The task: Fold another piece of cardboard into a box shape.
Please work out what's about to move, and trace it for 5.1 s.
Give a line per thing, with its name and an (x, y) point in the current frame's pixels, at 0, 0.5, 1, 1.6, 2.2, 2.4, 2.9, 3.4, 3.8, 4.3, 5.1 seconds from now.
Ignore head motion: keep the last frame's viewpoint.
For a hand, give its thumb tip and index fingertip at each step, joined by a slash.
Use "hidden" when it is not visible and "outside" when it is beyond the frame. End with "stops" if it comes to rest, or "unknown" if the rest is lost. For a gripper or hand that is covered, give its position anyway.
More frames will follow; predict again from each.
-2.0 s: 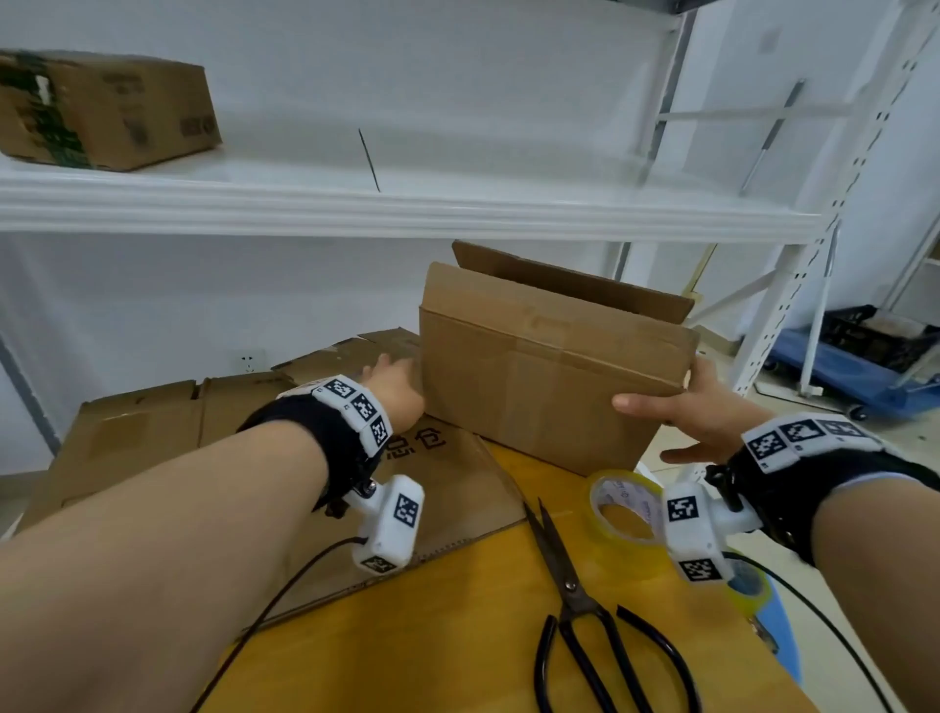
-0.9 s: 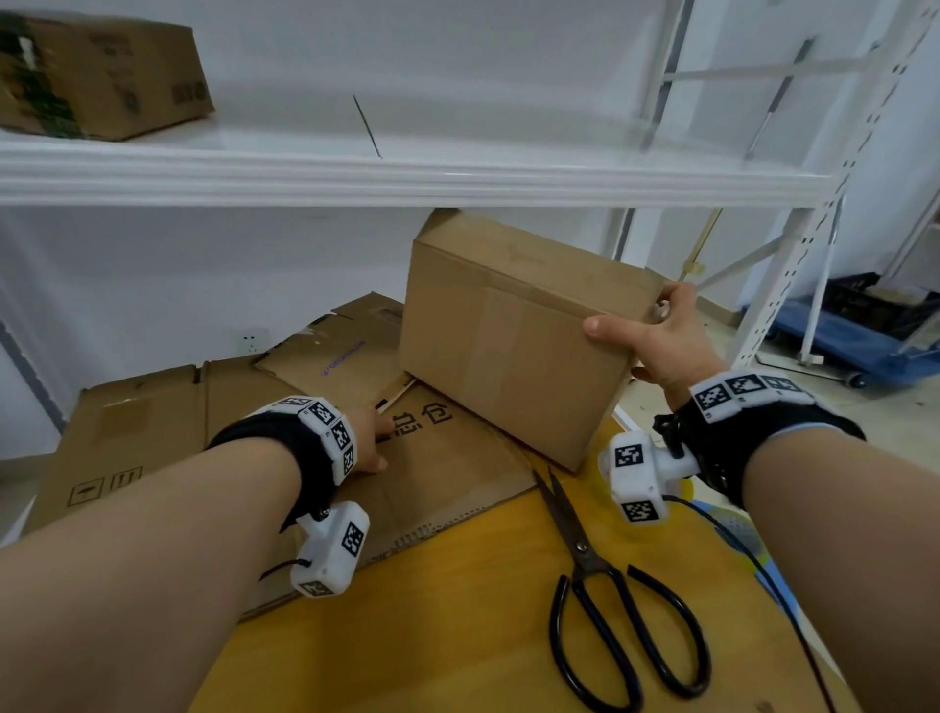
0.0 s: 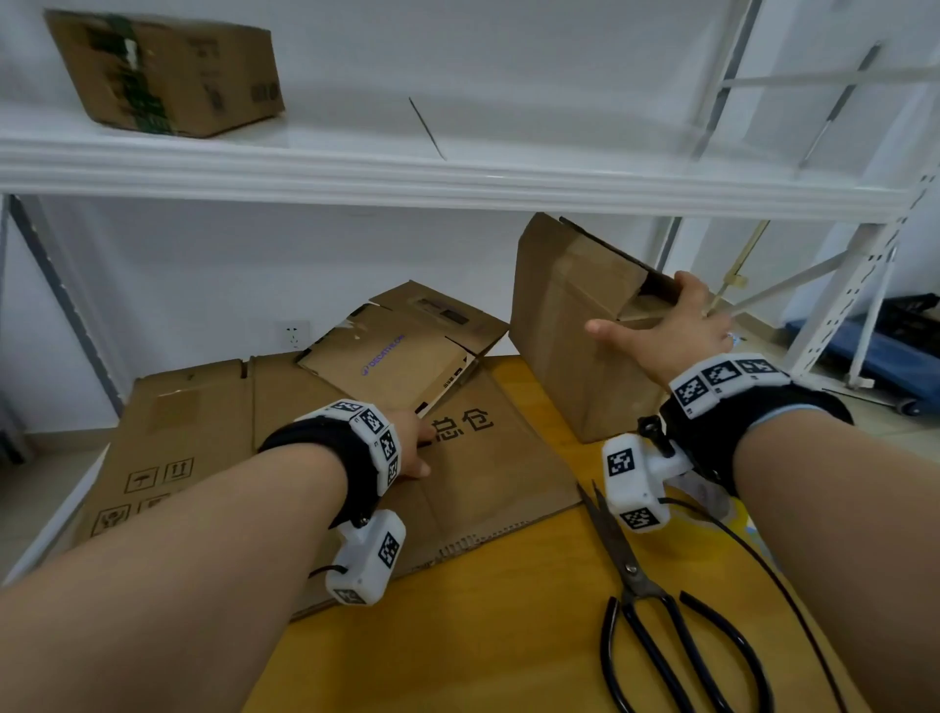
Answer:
large plain brown cardboard box: (587, 326) (573, 270) stops
small Decathlon cardboard box: (397, 350) (379, 382) (345, 425) (350, 418) (314, 417) (299, 407) (277, 364) (316, 464) (329, 453) (311, 438) (311, 448)
left hand: (426, 469)/(430, 427) (368, 500)/(358, 485) (238, 449)/(202, 480) (267, 456)/(248, 453) (217, 422)/(227, 423) (204, 420)/(199, 397) (148, 385)/(160, 344) (188, 314)/(203, 325) (159, 270)/(191, 297) (169, 320)/(163, 316) (178, 254)/(155, 305)
right hand: (593, 318)/(683, 279) (566, 320)/(582, 313) (482, 415)/(496, 441) (448, 461)/(485, 410) (432, 457)/(431, 428) (423, 419)/(424, 419) (412, 372)/(419, 380) (406, 319)/(440, 353) (430, 310)/(444, 332) (409, 291)/(430, 280) (394, 324)/(398, 329)

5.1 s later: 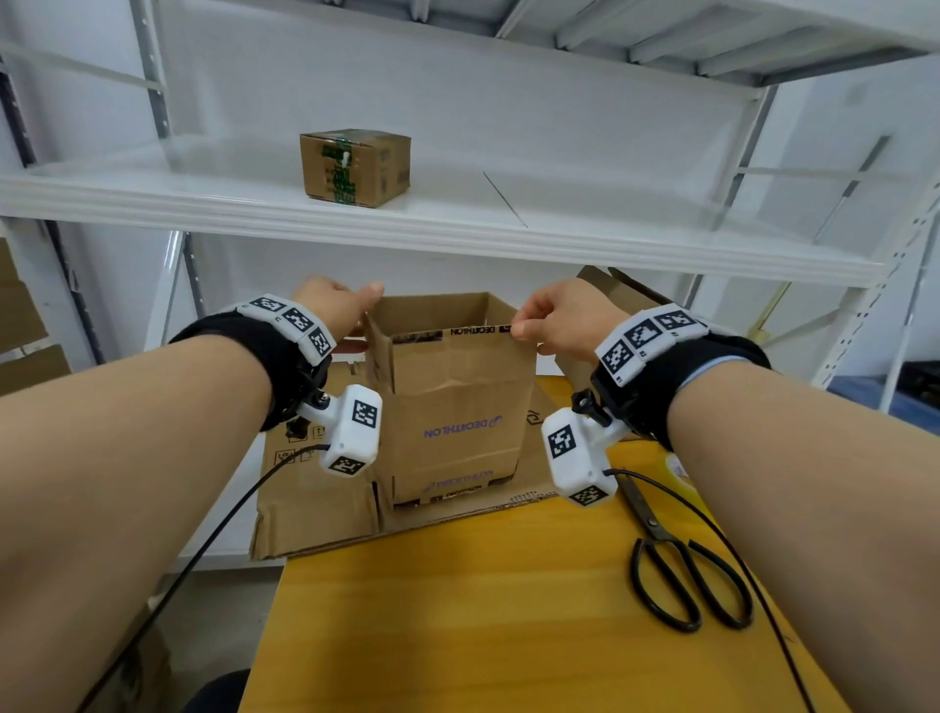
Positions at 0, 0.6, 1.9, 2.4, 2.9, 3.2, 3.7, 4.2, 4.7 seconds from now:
small Decathlon cardboard box: (451, 400) (455, 399) (470, 400) (470, 405) (482, 411) (479, 411) (468, 409) (469, 412) (469, 423)
left hand: (390, 279)/(363, 308) (392, 302)/(409, 319) (431, 357)/(432, 337) (400, 334)/(443, 337) (417, 324)/(444, 333) (463, 344)/(431, 331) (459, 341)/(435, 313) (413, 361)/(431, 284) (457, 377)/(450, 367)
right hand: (511, 326)/(512, 330) (528, 324)/(525, 318) (544, 332)/(538, 302) (524, 355)/(529, 324) (529, 366)/(576, 366) (515, 361)/(563, 375) (510, 364)/(502, 333) (495, 379)/(500, 371) (494, 377)/(521, 355)

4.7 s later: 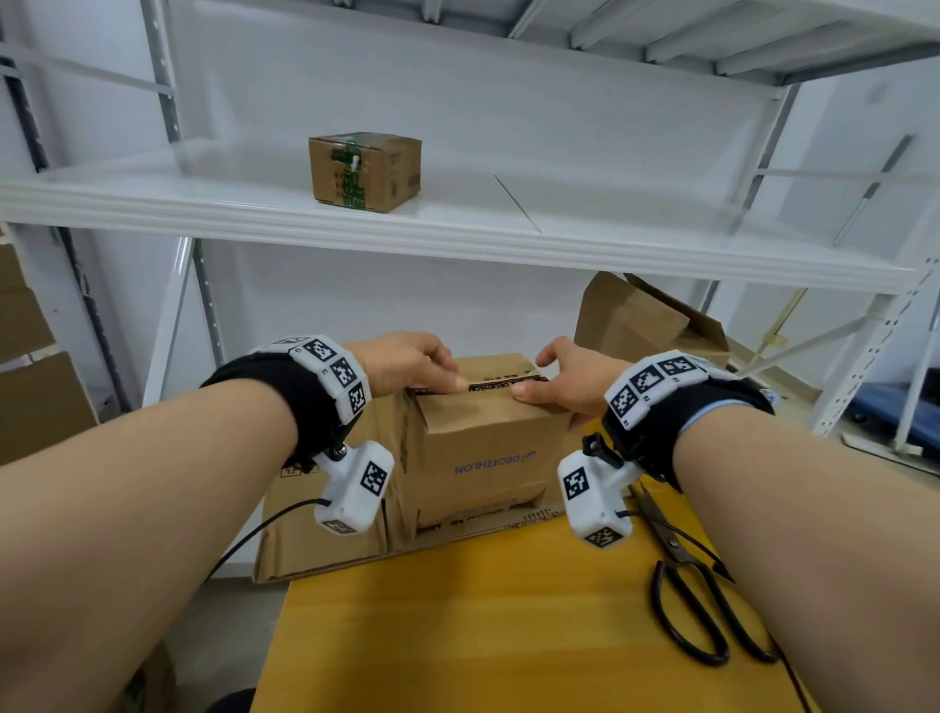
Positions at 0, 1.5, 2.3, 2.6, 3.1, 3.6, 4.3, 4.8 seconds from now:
small Decathlon cardboard box: (482, 438) (480, 444) (486, 446) (485, 447) (487, 452) (478, 459) (473, 389) (472, 389)
left hand: (470, 392)/(462, 380) (423, 389)/(445, 379) (432, 403)/(456, 381) (435, 397)/(436, 359) (435, 403)/(423, 370) (431, 402)/(430, 382) (405, 353)/(420, 386) (382, 361)/(394, 386)
right hand: (508, 390)/(536, 366) (526, 369)/(540, 395) (529, 380)/(554, 419) (529, 380)/(550, 415) (529, 391)/(532, 360) (469, 492)/(439, 373) (461, 373)/(498, 278) (463, 370)/(495, 286)

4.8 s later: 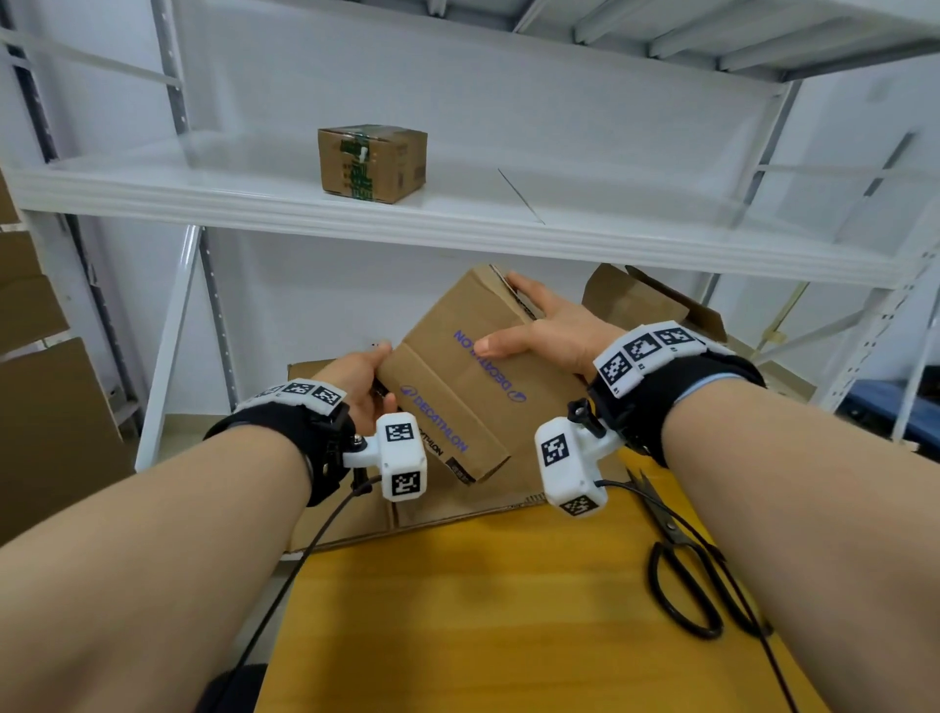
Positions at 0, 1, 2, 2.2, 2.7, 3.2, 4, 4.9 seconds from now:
small Decathlon cardboard box: (477, 373) (461, 356) (465, 362) (463, 378) (474, 400) (473, 405) (468, 456) (474, 461)
left hand: (391, 347)/(402, 371) (395, 357)/(412, 362) (369, 317)/(427, 326) (368, 341)/(430, 368) (385, 373)/(420, 424) (413, 368)/(430, 411) (436, 399)/(423, 457) (431, 440)/(441, 428)
right hand: (471, 352)/(500, 273) (450, 346)/(469, 248) (486, 338)/(514, 272) (479, 357)/(501, 287) (459, 424)/(453, 323) (461, 434)/(443, 333) (422, 448)/(426, 390) (472, 409)/(470, 383)

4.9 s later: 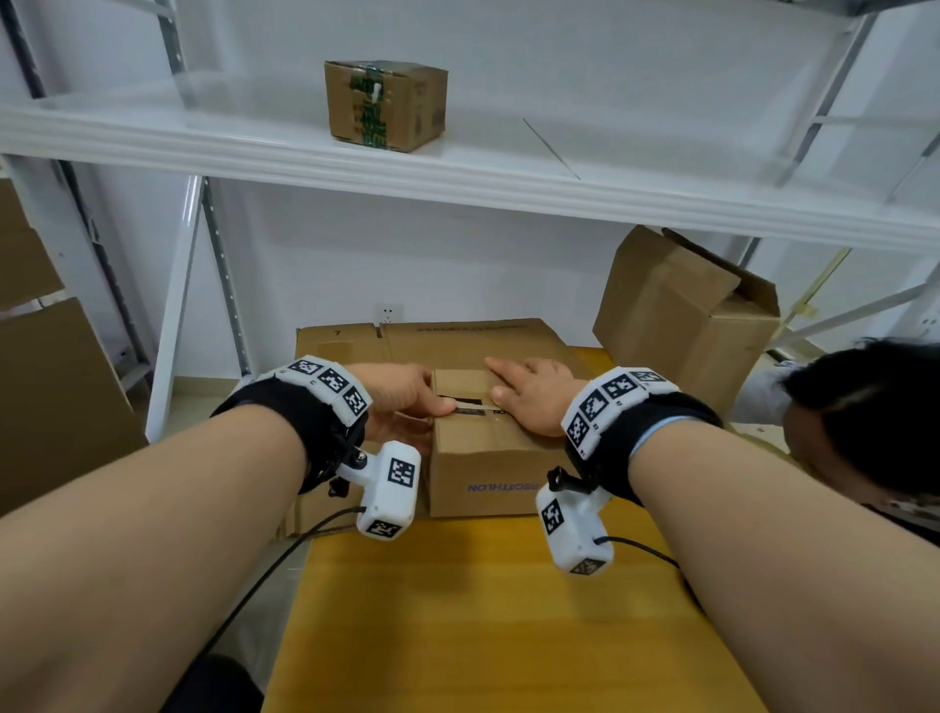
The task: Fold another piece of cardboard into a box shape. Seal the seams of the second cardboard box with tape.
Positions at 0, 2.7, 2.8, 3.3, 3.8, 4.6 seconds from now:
small Decathlon cardboard box: (496, 441) (546, 448) (548, 448) (511, 450) (483, 455) (488, 455)
yellowish roll of packing tape: hidden hidden (703, 415) (508, 324) (501, 352) (487, 337)
left hand: (452, 418)/(462, 405) (512, 416)/(518, 392) (516, 416)/(520, 391) (504, 411)/(510, 392) (450, 382)/(462, 369) (476, 351)/(470, 317)
right hand: (495, 385)/(493, 356) (734, 461)/(740, 449) (716, 429)/(721, 420) (529, 352)/(515, 313) (510, 382)/(504, 356) (533, 348)/(517, 328)

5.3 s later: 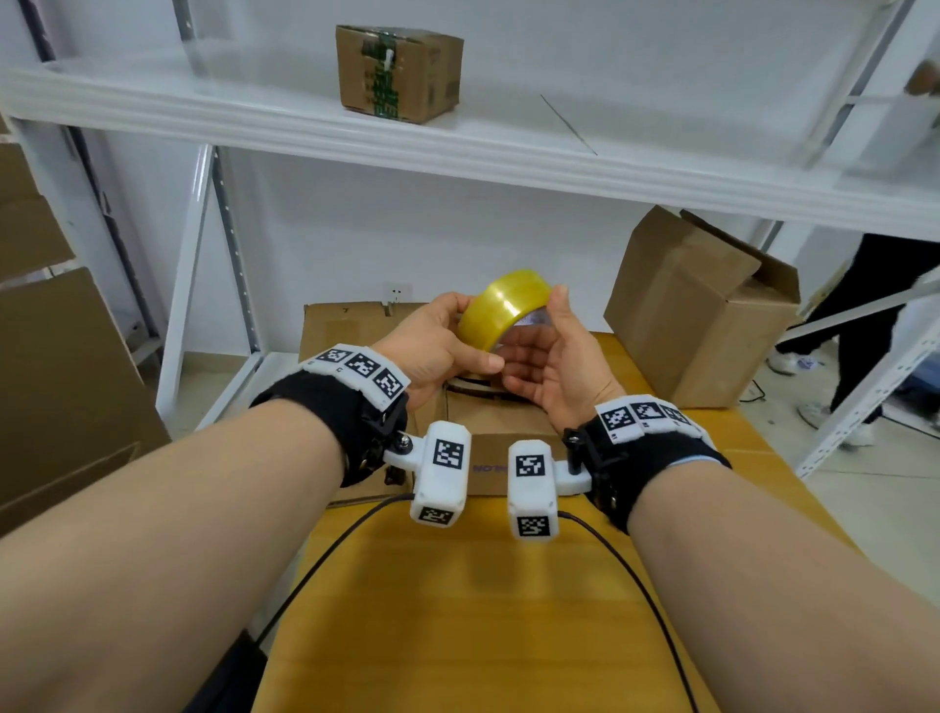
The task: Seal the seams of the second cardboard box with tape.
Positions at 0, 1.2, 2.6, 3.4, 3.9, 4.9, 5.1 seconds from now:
yellowish roll of packing tape: (505, 312) (517, 323) (535, 323) (516, 316) (496, 313) (479, 319) (481, 318)
left hand: (495, 374)/(492, 319) (500, 373)/(487, 327) (514, 380)/(485, 308) (481, 338)/(474, 295) (458, 343)/(469, 285) (421, 322)/(458, 285) (423, 312)/(463, 283)
right hand: (557, 286)/(495, 340) (558, 305)/(507, 325) (583, 309)/(531, 314) (609, 270)/(597, 300) (508, 303)/(523, 294) (473, 332)/(480, 337) (476, 329)/(484, 343)

